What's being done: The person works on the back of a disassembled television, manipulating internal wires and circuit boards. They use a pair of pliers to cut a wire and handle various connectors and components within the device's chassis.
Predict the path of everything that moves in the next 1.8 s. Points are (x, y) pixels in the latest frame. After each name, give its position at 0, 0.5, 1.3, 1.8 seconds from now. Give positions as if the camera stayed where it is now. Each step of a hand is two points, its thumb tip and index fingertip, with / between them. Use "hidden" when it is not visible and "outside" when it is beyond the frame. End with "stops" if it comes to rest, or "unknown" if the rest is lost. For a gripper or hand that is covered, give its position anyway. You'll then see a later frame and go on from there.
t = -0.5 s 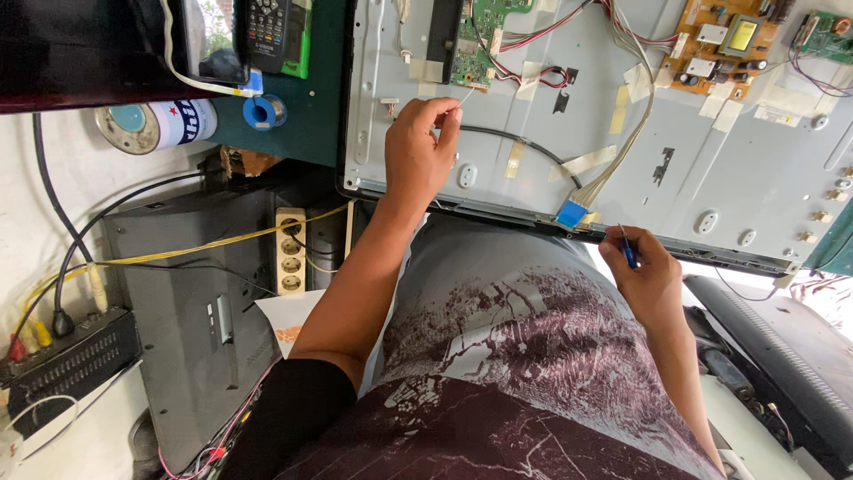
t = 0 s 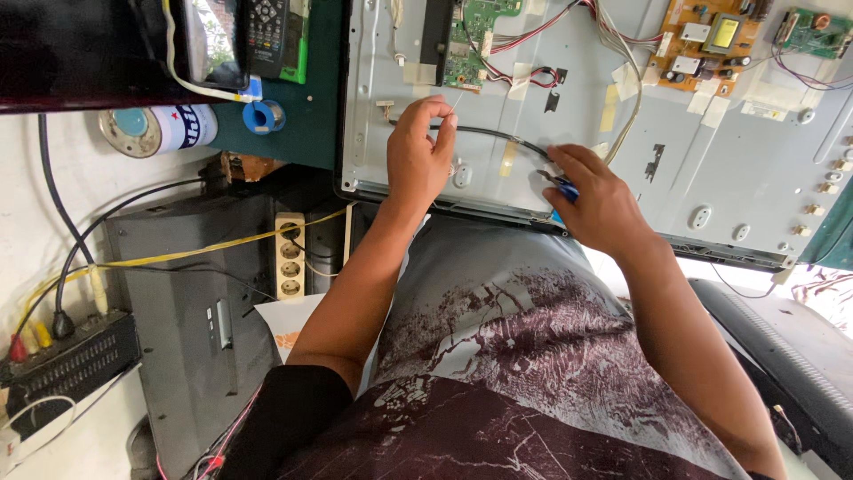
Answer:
right hand: (549, 193)/(548, 153) (542, 200)/(536, 163) stops

